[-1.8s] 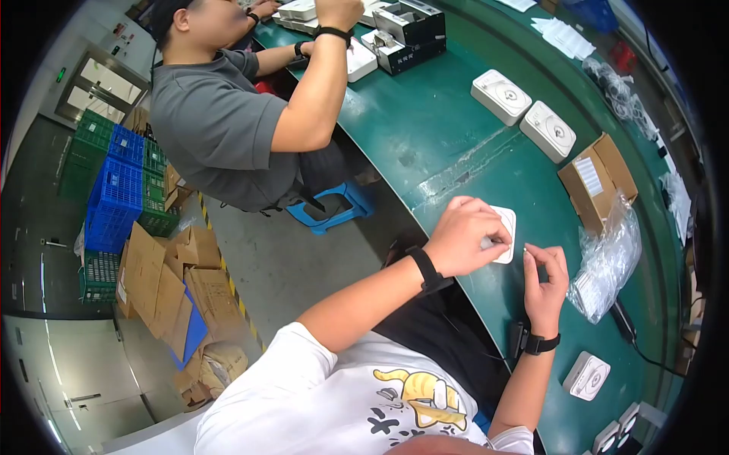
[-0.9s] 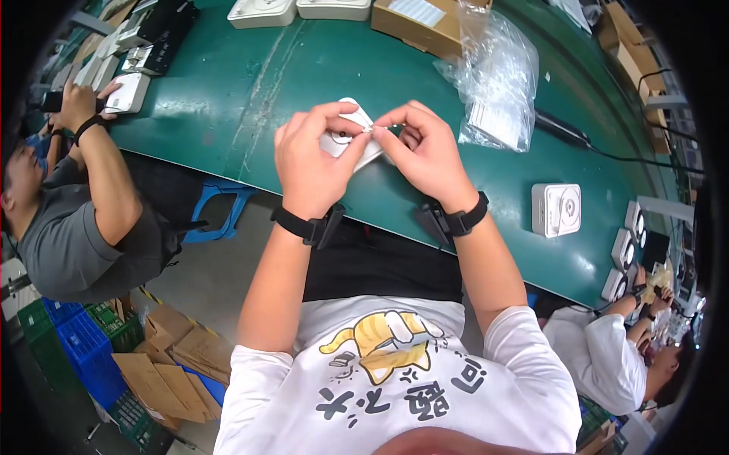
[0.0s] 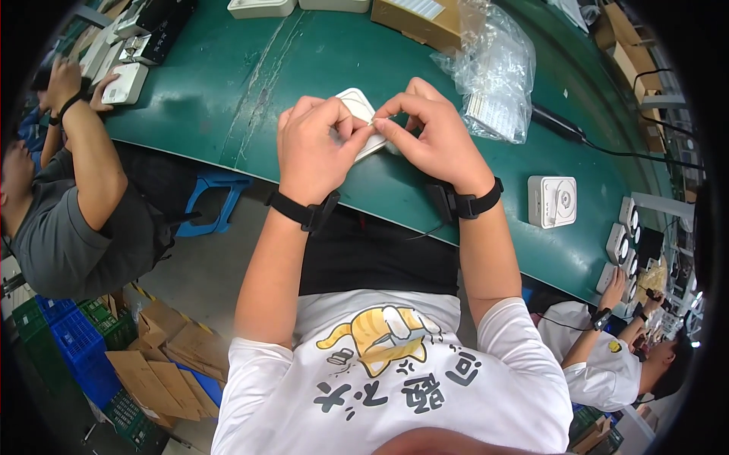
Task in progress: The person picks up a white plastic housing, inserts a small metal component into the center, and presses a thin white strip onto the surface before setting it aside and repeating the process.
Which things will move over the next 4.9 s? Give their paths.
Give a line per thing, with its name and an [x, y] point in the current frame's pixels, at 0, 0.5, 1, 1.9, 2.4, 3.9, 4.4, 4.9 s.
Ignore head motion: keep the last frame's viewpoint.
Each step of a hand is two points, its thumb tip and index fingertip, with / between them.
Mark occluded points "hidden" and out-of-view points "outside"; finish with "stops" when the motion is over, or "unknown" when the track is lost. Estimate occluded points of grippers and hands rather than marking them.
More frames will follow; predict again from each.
white square plastic housing: [358, 123] [358, 123] [358, 123] [358, 123] [357, 139] [377, 164] stops
thin white adhesive strip: [371, 123] [373, 127] [377, 126] [380, 119] [374, 117] [408, 134] [412, 144] [408, 132]
left hand: [369, 130]/[348, 135] [371, 137]/[343, 144] [364, 133]/[352, 132] [360, 128]/[357, 125] [359, 143]/[344, 124] [360, 162]/[357, 150] [360, 163]/[357, 152] [370, 158]/[366, 143]
right hand: [380, 126]/[382, 118] [379, 128]/[381, 123] [376, 126]/[379, 124] [374, 121]/[376, 121] [371, 130]/[378, 117] [392, 157]/[394, 142] [402, 155]/[404, 140] [397, 154]/[405, 127]

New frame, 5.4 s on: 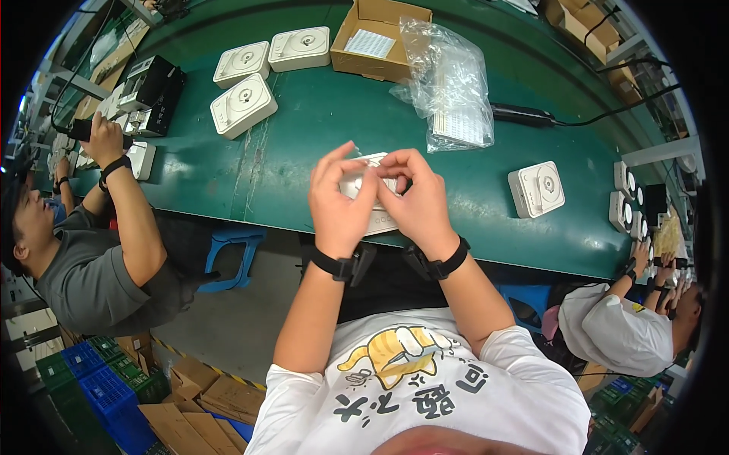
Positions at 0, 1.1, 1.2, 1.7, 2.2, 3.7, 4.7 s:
white square plastic housing: [371, 193] [367, 195] [369, 195] [368, 196] [367, 196] [347, 179] [332, 187]
left hand: [371, 172]/[366, 171] [374, 227]/[360, 194] [377, 231]/[361, 188] [374, 236]/[364, 187] [368, 229]/[365, 190] [350, 187]/[350, 178] [344, 179]/[340, 155]
right hand: [376, 178]/[384, 162] [382, 191]/[365, 180] [382, 192]/[369, 182] [381, 194]/[385, 184] [380, 189]/[386, 178] [368, 171]/[382, 160] [366, 165]/[375, 160]

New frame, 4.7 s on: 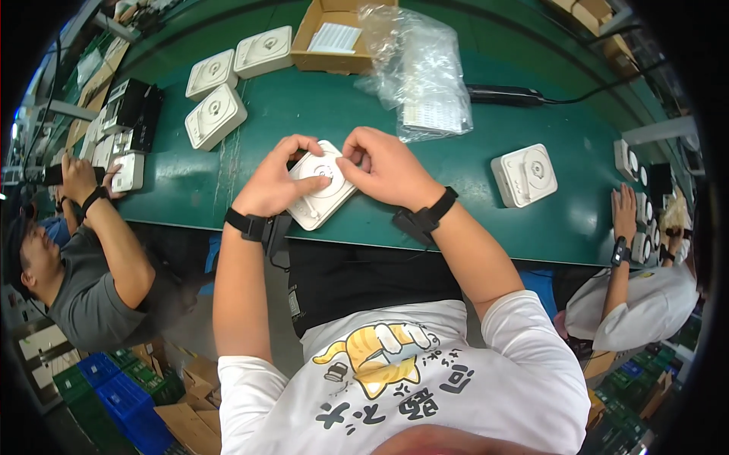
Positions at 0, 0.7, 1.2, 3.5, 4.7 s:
white square plastic housing: [320, 184] [472, 188] [540, 160] stops
white square plastic housing: [215, 116] [215, 116] [232, 108] [316, 176] [343, 177]
white square plastic housing: [524, 175] [537, 176] [581, 167] stops
left hand: [322, 179]/[317, 155] [340, 193]/[343, 172] [249, 116]/[226, 95] [328, 205]/[300, 165] [333, 151]/[323, 140]
right hand: [342, 164]/[351, 158] [430, 215]/[451, 172] [405, 159]/[405, 149] [390, 61]/[388, 53] [332, 136]/[339, 131]

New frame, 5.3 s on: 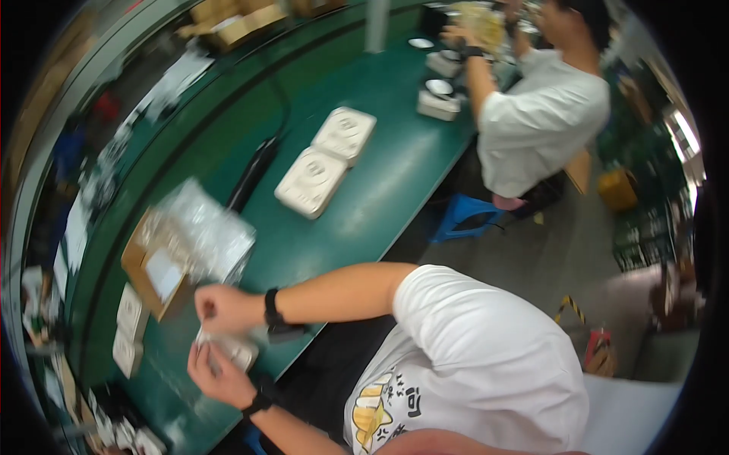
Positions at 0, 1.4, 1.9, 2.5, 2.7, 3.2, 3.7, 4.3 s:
thin white adhesive strip: [202, 334] [222, 307] [227, 303] [210, 306] [202, 297] [209, 290] [216, 301] [217, 301]
left hand: [212, 342]/[203, 341] [217, 331]/[211, 329] [224, 328]/[217, 326] [212, 326]/[210, 323] [217, 327]/[211, 322] [223, 323]/[218, 323] [222, 328]/[218, 330] [228, 329]/[224, 331]
right hand: [205, 324]/[206, 314] [211, 316]/[200, 306] [216, 312]/[206, 305] [216, 325]/[210, 320] [215, 320]/[214, 315] [211, 301]/[211, 296] [220, 316]/[219, 310] [221, 324]/[218, 315]

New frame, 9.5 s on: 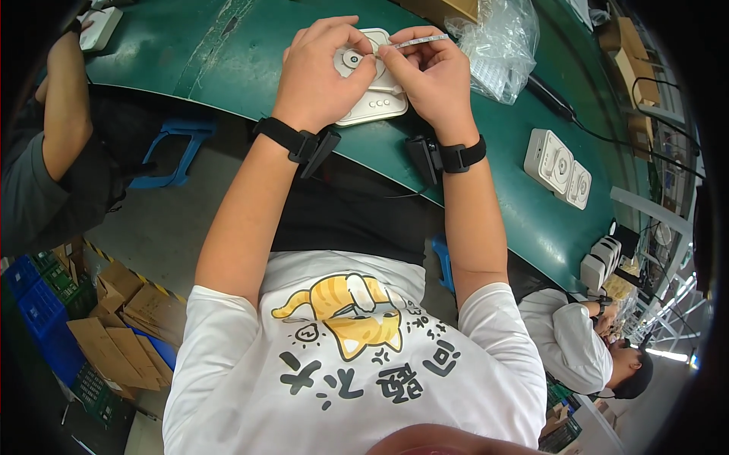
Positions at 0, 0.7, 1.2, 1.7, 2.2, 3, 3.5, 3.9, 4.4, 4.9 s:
thin white adhesive strip: [415, 42] [413, 41] [415, 39] [413, 40] [409, 38] [388, 38] [388, 39] [389, 46] [412, 30] [407, 31]
left hand: [368, 60]/[364, 50] [370, 60]/[365, 51] [369, 63]/[366, 53] [370, 60]/[364, 52] [354, 53]/[352, 35] [340, 49]/[351, 35] [339, 48]/[351, 34] [338, 48]/[352, 32] [341, 50]/[353, 37] [380, 47]/[376, 43]
right hand: [377, 53]/[389, 40] [381, 51]/[391, 40] [377, 55]/[387, 57] [374, 54]/[384, 61] [372, 55]/[381, 54] [376, 57]/[380, 48] [379, 59]/[380, 50] [383, 60]/[379, 52] [385, 59]/[390, 53] [383, 63]/[388, 58]

